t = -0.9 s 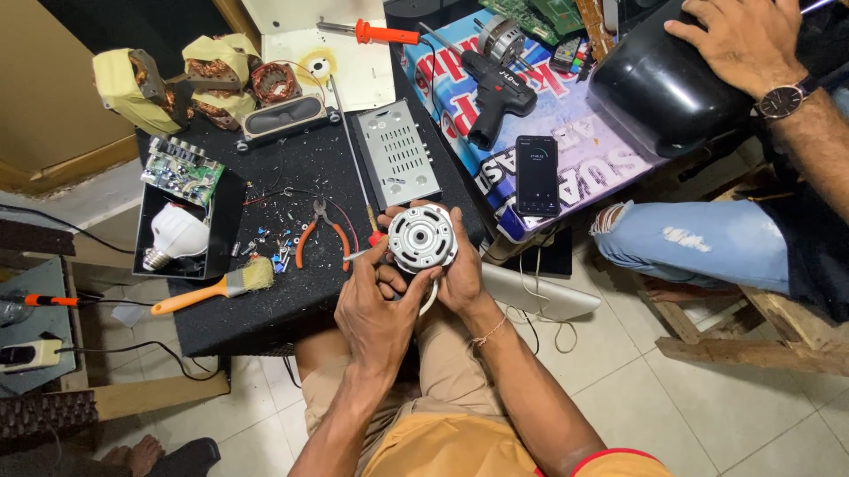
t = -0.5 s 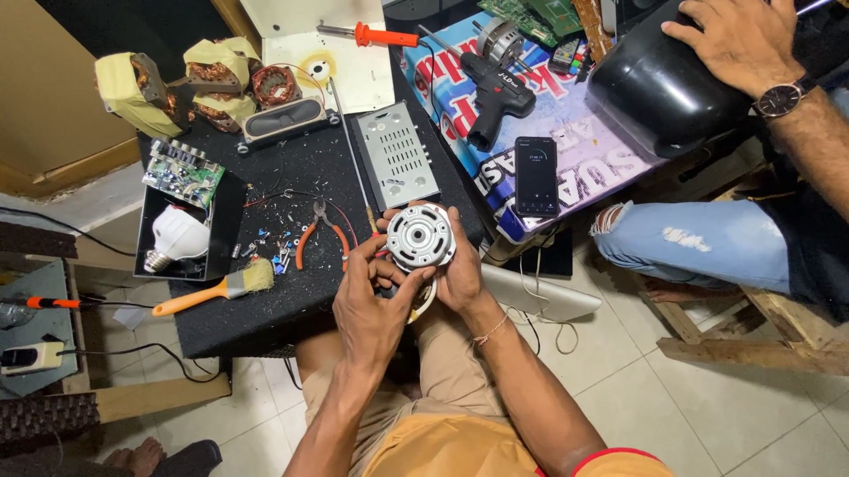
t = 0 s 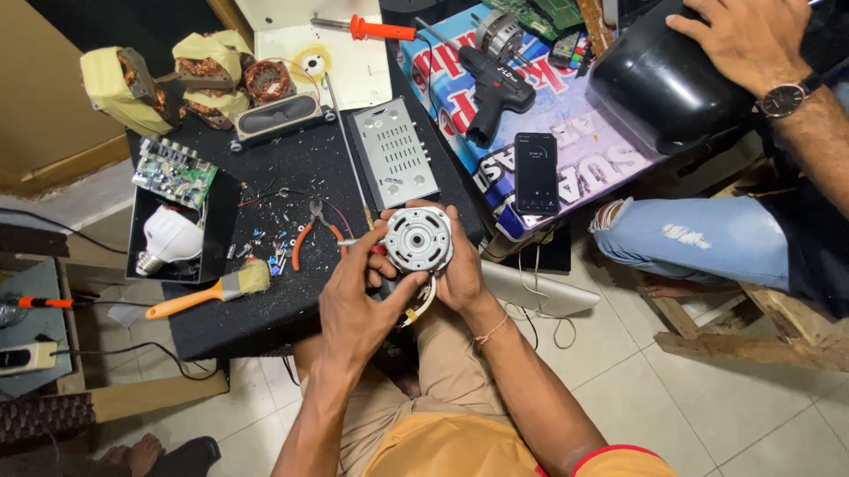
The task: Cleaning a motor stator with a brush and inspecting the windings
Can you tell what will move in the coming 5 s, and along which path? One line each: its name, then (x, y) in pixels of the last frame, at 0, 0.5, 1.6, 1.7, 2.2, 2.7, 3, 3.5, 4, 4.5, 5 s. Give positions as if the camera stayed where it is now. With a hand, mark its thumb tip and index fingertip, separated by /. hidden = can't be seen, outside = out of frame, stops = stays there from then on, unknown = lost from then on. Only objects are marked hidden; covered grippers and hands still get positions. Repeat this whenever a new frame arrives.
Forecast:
left hand: (425, 280)/(387, 235) (424, 277)/(390, 220) (437, 267)/(381, 241) (437, 269)/(384, 241) (418, 283)/(383, 225) (431, 279)/(404, 219) (434, 275)/(405, 215) (437, 271)/(400, 216) (435, 262)/(396, 208) (436, 272)/(392, 206) (430, 270)/(385, 203)

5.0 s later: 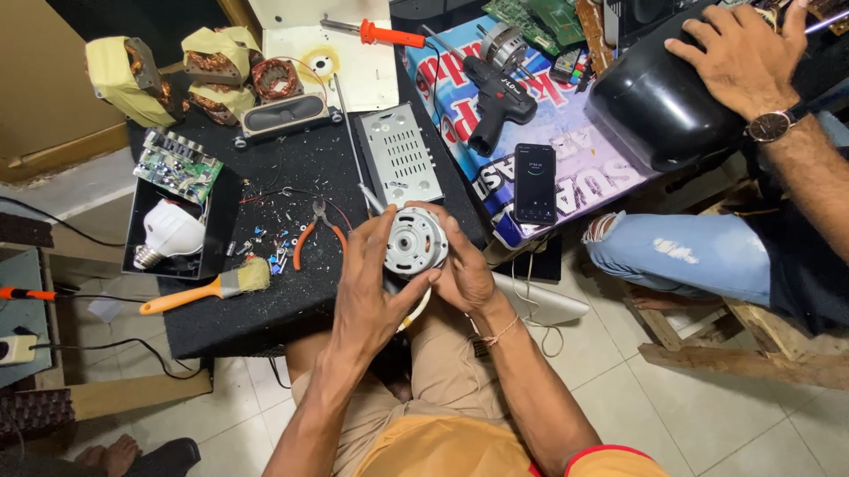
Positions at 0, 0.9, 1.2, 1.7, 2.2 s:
round silver electric motor: (414, 242) (370, 229) (371, 230) (383, 232) (386, 234)
left hand: (437, 273)/(395, 206) (393, 267)/(341, 202) (391, 265)/(344, 203) (405, 265)/(358, 205) (409, 268)/(365, 206)
right hand: (451, 217)/(411, 201) (403, 203)/(364, 184) (407, 210)/(367, 186) (414, 209)/(369, 185) (414, 207)/(368, 186)

